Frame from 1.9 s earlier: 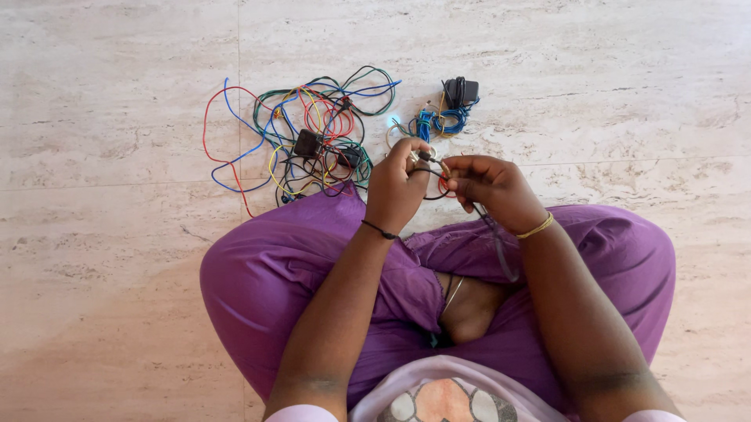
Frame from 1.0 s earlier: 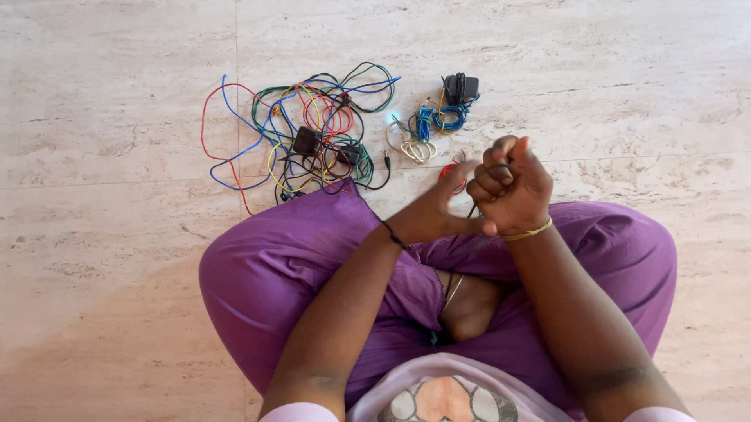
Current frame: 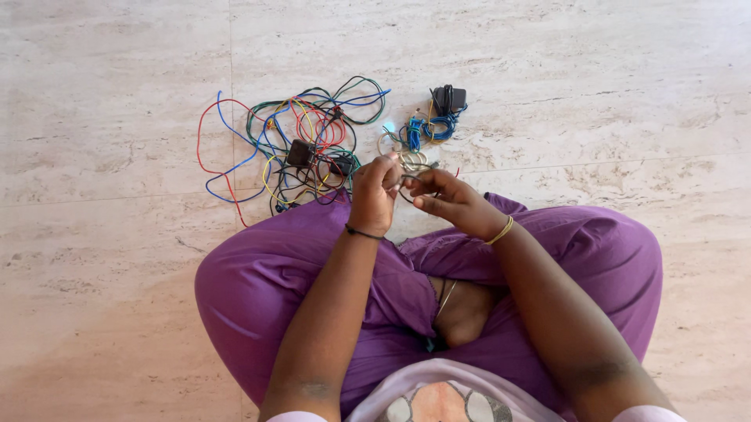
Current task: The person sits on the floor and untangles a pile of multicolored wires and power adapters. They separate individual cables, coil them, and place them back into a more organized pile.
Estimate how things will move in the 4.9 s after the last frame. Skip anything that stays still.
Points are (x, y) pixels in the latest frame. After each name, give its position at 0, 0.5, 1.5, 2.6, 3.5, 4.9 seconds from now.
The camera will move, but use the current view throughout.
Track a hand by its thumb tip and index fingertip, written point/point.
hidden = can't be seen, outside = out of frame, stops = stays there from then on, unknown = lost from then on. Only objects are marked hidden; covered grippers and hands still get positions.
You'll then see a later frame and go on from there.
short black cable: (406, 188) (418, 171) (340, 109) hidden hidden hidden
red wire coil: hidden hidden (433, 184) (430, 172) (443, 171) (448, 166)
left hand: (387, 153)/(382, 183) (418, 197)/(409, 208) (342, 130)/(332, 152) (438, 180)/(423, 153) (435, 168)/(438, 157) (428, 171)/(433, 158)
right hand: (415, 208)/(410, 185) (426, 179)/(426, 173) (443, 175)/(446, 173) (445, 178)/(441, 160) (450, 174)/(453, 155) (454, 167)/(459, 160)

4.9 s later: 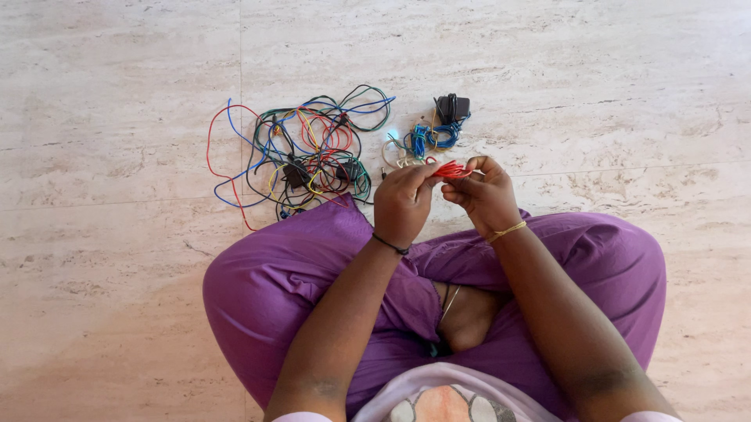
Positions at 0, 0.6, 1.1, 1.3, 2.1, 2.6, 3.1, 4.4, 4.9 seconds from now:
red wire coil: (451, 171) (458, 174) (425, 151) (419, 152) (442, 170) (455, 171) (454, 174) (503, 134) (471, 157)
left hand: (431, 176)/(436, 163) (446, 182)/(447, 167) (418, 166)/(414, 159) (421, 166)/(402, 149) (436, 177)/(437, 160) (452, 189)/(454, 176) (445, 180)/(446, 165) (434, 209)/(405, 174) (434, 189)/(442, 147)
right hand: (458, 173)/(462, 166) (455, 174)/(449, 170) (440, 193)/(434, 191) (439, 205)/(428, 197) (448, 182)/(444, 195) (459, 172)/(449, 178) (456, 179)/(449, 170) (526, 136)/(515, 137) (487, 149)/(476, 152)

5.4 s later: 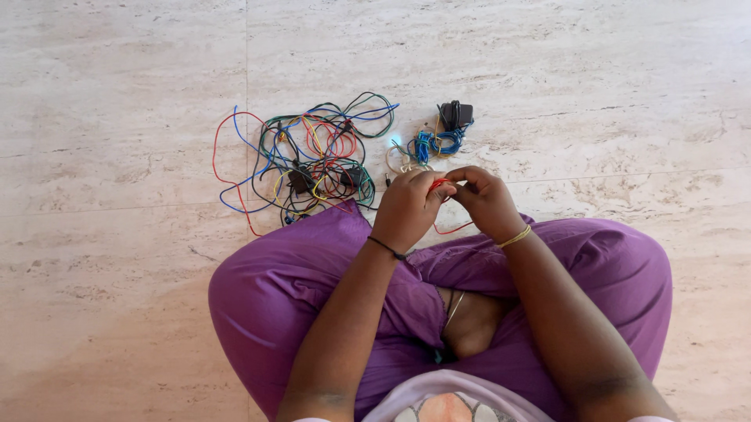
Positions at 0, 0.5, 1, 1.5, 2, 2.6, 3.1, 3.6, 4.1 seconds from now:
red wire coil: (441, 186) (340, 153) (325, 151) (443, 189) (450, 200) (443, 190) (445, 173) (445, 161) (481, 154)
left hand: (449, 189)/(438, 178) (336, 143)/(329, 149) (314, 140)/(314, 153) (437, 181)/(445, 177) (443, 191)/(446, 191) (444, 188)/(441, 192) (438, 184)/(443, 186) (400, 159)/(409, 169) (343, 156)/(335, 173)
right hand: (448, 189)/(443, 180) (490, 167)/(488, 161) (535, 158)/(524, 147) (459, 179)/(453, 165) (471, 184)/(463, 179) (447, 193)/(449, 183) (449, 194)/(451, 182) (499, 154)/(493, 149) (630, 140)/(625, 131)

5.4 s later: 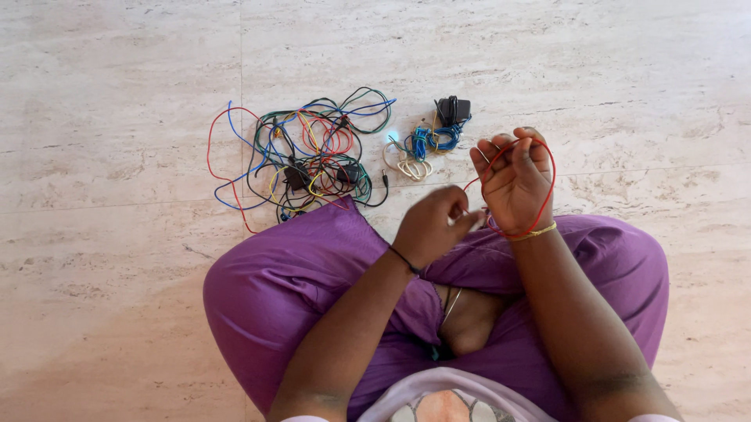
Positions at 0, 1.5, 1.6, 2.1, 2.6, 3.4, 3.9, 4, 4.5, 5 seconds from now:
red wire coil: (516, 176) (414, 193) (416, 187) (452, 176) (453, 178) (444, 173) (417, 195) (414, 178) (419, 190) (445, 202)
left hand: (487, 223)/(462, 211) (374, 146)/(388, 149) (370, 143)/(383, 146) (429, 157)/(412, 151) (423, 166)/(418, 160) (373, 144)/(369, 132) (386, 156)/(363, 119) (361, 147)/(335, 117) (314, 131)/(307, 123) (436, 187)/(405, 152)
right hand: (528, 140)/(522, 132) (423, 203)/(420, 189) (429, 200)/(434, 190) (475, 161)/(468, 161) (504, 146)/(487, 147) (511, 154)/(541, 112) (433, 222)/(429, 209) (444, 232)/(431, 216) (453, 181)/(460, 205) (509, 148)/(509, 198)

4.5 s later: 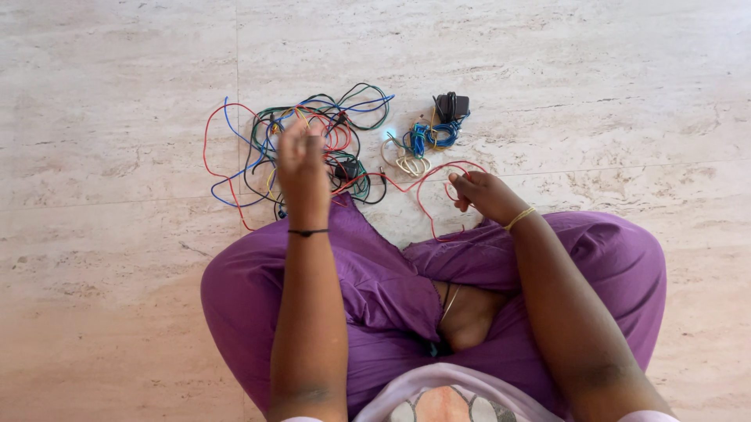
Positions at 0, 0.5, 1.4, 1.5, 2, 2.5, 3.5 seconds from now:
red wire coil: (420, 185) (447, 199) (292, 156) (278, 172) stops
white cable: (410, 164) (410, 164) (410, 164) (410, 164) (416, 193) (449, 141) (440, 200)
blue wire bundle: (431, 136) (431, 136) (431, 136) (431, 136) (433, 156) (433, 123) (433, 123)
left hand: (313, 125)/(306, 116) (438, 183)/(407, 148) (326, 133)/(299, 138) (343, 146)/(320, 162) (395, 165)/(374, 167) (420, 167)/(401, 150) (407, 150)/(417, 147)
right hand: (454, 177)/(460, 200) (512, 144)/(511, 195) (416, 218)/(411, 183) (416, 221)/(412, 181) (428, 209)/(436, 191) (468, 151)/(453, 145) (447, 184)/(450, 164)

